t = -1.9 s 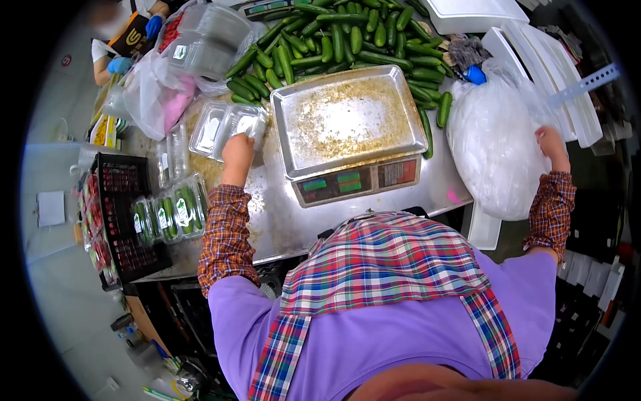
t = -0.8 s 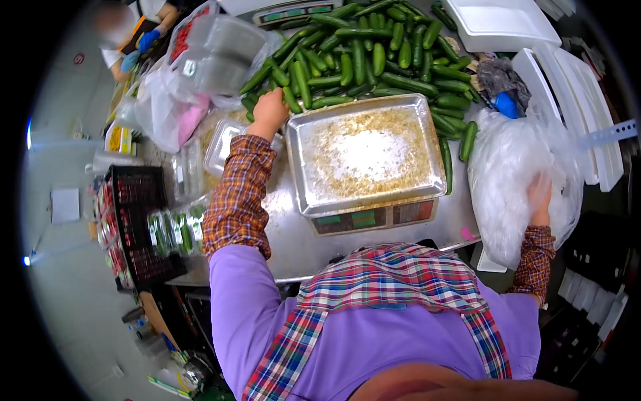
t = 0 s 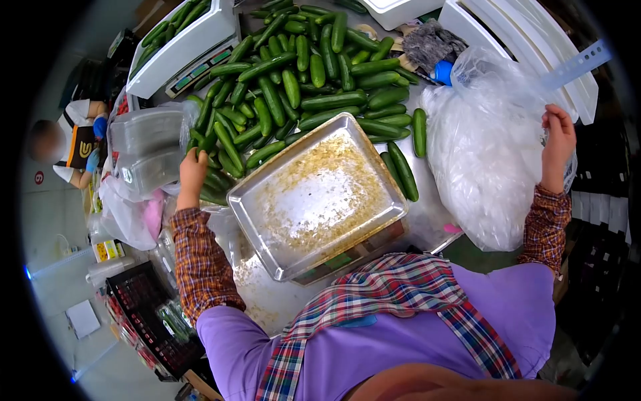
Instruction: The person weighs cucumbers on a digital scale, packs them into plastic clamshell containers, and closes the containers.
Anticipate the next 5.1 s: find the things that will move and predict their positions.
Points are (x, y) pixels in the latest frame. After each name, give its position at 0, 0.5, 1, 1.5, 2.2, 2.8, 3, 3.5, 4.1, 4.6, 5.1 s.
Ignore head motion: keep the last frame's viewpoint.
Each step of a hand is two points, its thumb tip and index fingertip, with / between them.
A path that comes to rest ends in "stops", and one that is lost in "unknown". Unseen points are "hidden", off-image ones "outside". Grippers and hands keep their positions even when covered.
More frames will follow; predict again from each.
shorter green cucumber: (203, 146) (270, 175) (316, 225) (289, 212) (275, 214) stops
longer green cucumber: (334, 100) (334, 100) (334, 100) (334, 100) (334, 100) (330, 97) (333, 84) (318, 199) (289, 223) stops
stack of open clear clamshell containers: (206, 233) (206, 233) (206, 233) (206, 233) (206, 233) (206, 233) (206, 233) (206, 233) (206, 233) (211, 221) (208, 215)
left hand: (202, 150)/(196, 146) (244, 212)/(259, 184) (321, 244)/(309, 219) (296, 227)/(276, 214) (256, 260)/(246, 252) (264, 266)/(254, 257) (261, 269)/(251, 260) (263, 274)/(253, 265) (259, 323)/(247, 319) (220, 238)/(214, 237) (230, 219)/(225, 222)
right hand: (551, 114)/(547, 106) (381, 125)/(364, 109) (310, 199)/(331, 207) (344, 72)/(345, 67) (337, 48)/(322, 41) (360, 105)/(357, 85) (348, 67)/(354, 62) (319, 167)/(323, 167) (304, 200)/(294, 181) (514, 106)/(513, 94) (502, 121)/(504, 115)

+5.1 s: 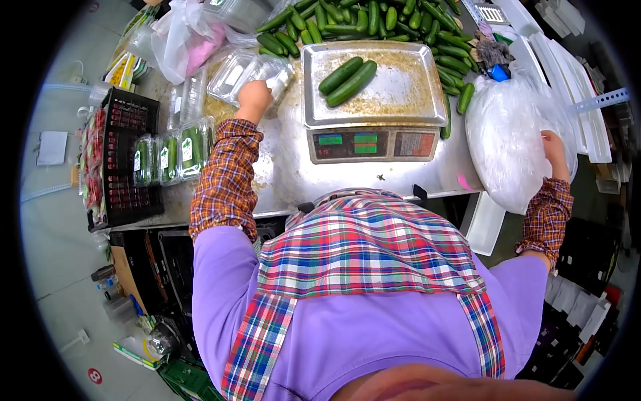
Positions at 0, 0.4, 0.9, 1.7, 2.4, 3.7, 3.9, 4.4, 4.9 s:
clear labeled clamshell container: hidden (241, 82) (244, 81) (244, 86) (257, 170) (252, 172) stops
white foam net: hidden hidden hidden hidden hidden (504, 100) (341, 174) (340, 175) (331, 176)
left hand: (270, 91)/(263, 93) (226, 68)/(218, 80) (232, 79)/(228, 79) (231, 85)/(233, 89) (283, 205)/(283, 196) (292, 158)/(285, 133) (328, 172)/(325, 149) (331, 180)/(323, 171) (321, 177)/(324, 164)
right hand: (539, 135)/(541, 134) (540, 120)/(541, 111) (545, 97)/(542, 86) (289, 103)/(280, 98) (440, 5)/outside (507, 103)/(510, 81) (341, 163)/(336, 147) (337, 174)/(335, 163) (342, 169)/(342, 157)

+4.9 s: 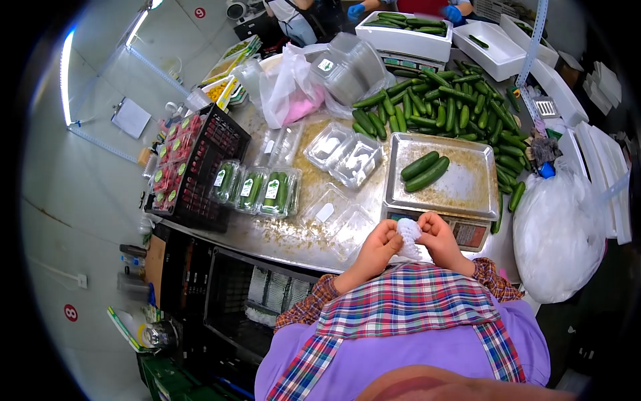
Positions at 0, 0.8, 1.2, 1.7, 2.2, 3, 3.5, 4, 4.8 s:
white foam net: (408, 238) (398, 258) (405, 259) (414, 276) (373, 210) (347, 236) (349, 238) (351, 239) (357, 235)
left hand: (401, 237)/(404, 228) (394, 241)/(396, 248) (394, 256)/(402, 256) (400, 281)/(391, 288) (331, 220)/(337, 214) (332, 237)/(335, 234) (336, 246)/(338, 244) (339, 247)/(340, 247) (353, 242)/(361, 225)
right hand: (417, 234)/(418, 225) (408, 247)/(406, 254) (414, 260)/(403, 255) (410, 274)/(407, 280) (400, 187)/(390, 189) (361, 222)/(356, 222) (358, 225)/(358, 225) (358, 223)/(357, 224) (367, 220)/(357, 216)

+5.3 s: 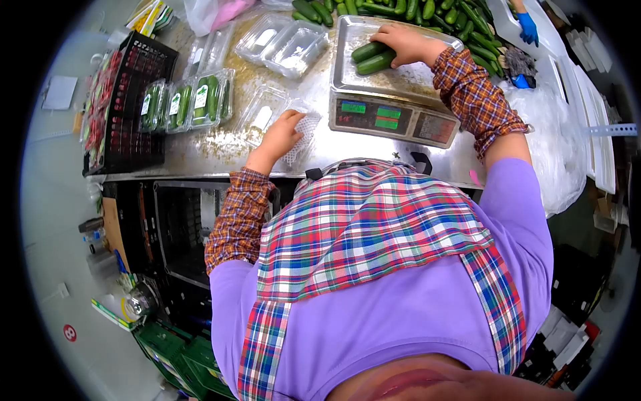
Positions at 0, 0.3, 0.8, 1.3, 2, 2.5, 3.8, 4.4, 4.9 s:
shorter green cucumber: (372, 49) (372, 51) (280, 133) (285, 134) (288, 128) (285, 135) hidden (279, 145) (282, 145)
longer green cucumber: (382, 60) (382, 63) (293, 138) (298, 138) (298, 135) (297, 137) hidden (291, 152) (291, 154)
clear labeled clamshell container: (279, 123) (279, 123) (279, 123) (279, 123) (279, 123) (274, 132) (274, 137) (270, 146) (271, 143)
left hand: (300, 135)/(303, 115) (269, 138)/(266, 129) (250, 151)/(247, 148) (284, 153)/(273, 142) (281, 145)/(274, 142) (305, 146)/(294, 135) (301, 142)/(295, 141) (286, 165)/(277, 161) (278, 158)/(271, 155)
right hand: (396, 61)/(369, 35) (394, 63)/(368, 42) (305, 130)/(277, 127) (307, 114)/(289, 99) (312, 116)/(315, 114) (316, 137)/(326, 126) (311, 133)/(317, 134) (308, 140)/(313, 148) (305, 139)/(309, 147)

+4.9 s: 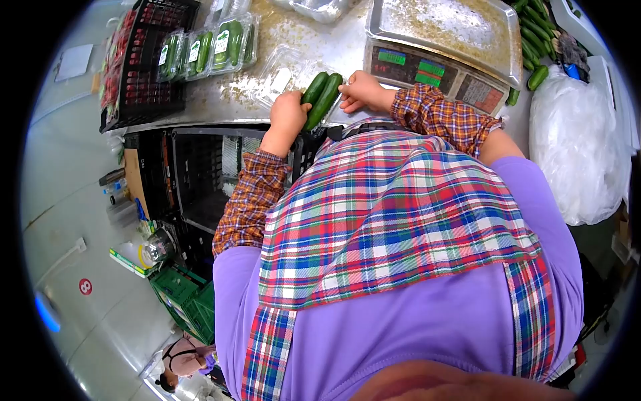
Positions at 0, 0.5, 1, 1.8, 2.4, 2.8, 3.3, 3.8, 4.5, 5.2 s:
shorter green cucumber: (314, 91) (307, 87) (307, 87) (299, 74) (301, 63) stops
longer green cucumber: (324, 101) (319, 96) (319, 96) (311, 85) (312, 73) (313, 73) (311, 74) (312, 74) (313, 73) (302, 75)
clear labeled clamshell container: (301, 88) (296, 80) (297, 77) (305, 80) (308, 68) (309, 67) (307, 68) (308, 68) (309, 67) (301, 67)
left hand: (308, 104)/(301, 101) (249, 90)/(242, 94) (236, 86)/(253, 87) (292, 101)/(279, 103) (284, 98)/(285, 97) (287, 99)/(286, 99) (281, 97)/(284, 98) (282, 99)/(285, 99) (287, 99)/(285, 97) (284, 89)/(288, 88)
right hand: (340, 87)/(344, 95) (339, 81)/(340, 90) (340, 85)/(339, 94) (338, 61)/(340, 61) (344, 61)/(346, 65) (346, 61)/(346, 68) (346, 60)/(346, 68) (345, 64)/(346, 68) (346, 64)/(347, 68) (336, 76)/(337, 84)

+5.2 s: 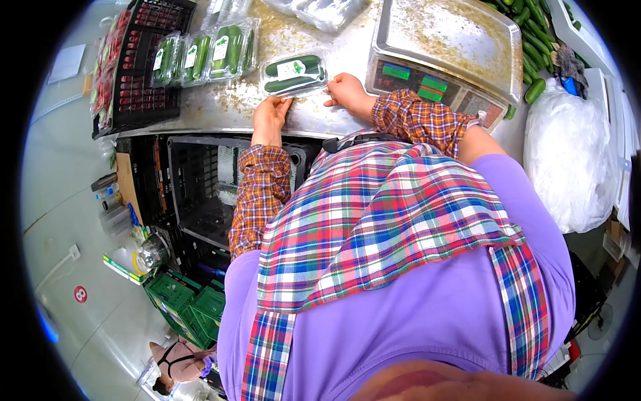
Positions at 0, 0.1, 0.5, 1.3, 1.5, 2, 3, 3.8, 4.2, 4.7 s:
left hand: (277, 95)/(280, 94) (274, 99)/(278, 98) (257, 86)/(258, 87) (262, 85)/(266, 88) (260, 85)/(265, 88) (265, 105)/(265, 103) stops
right hand: (327, 83)/(327, 90) (327, 84)/(328, 91) (329, 76)/(331, 85) (327, 75)/(331, 77) (327, 74)/(331, 76) (326, 89)/(330, 96) (320, 91)/(327, 98) stops

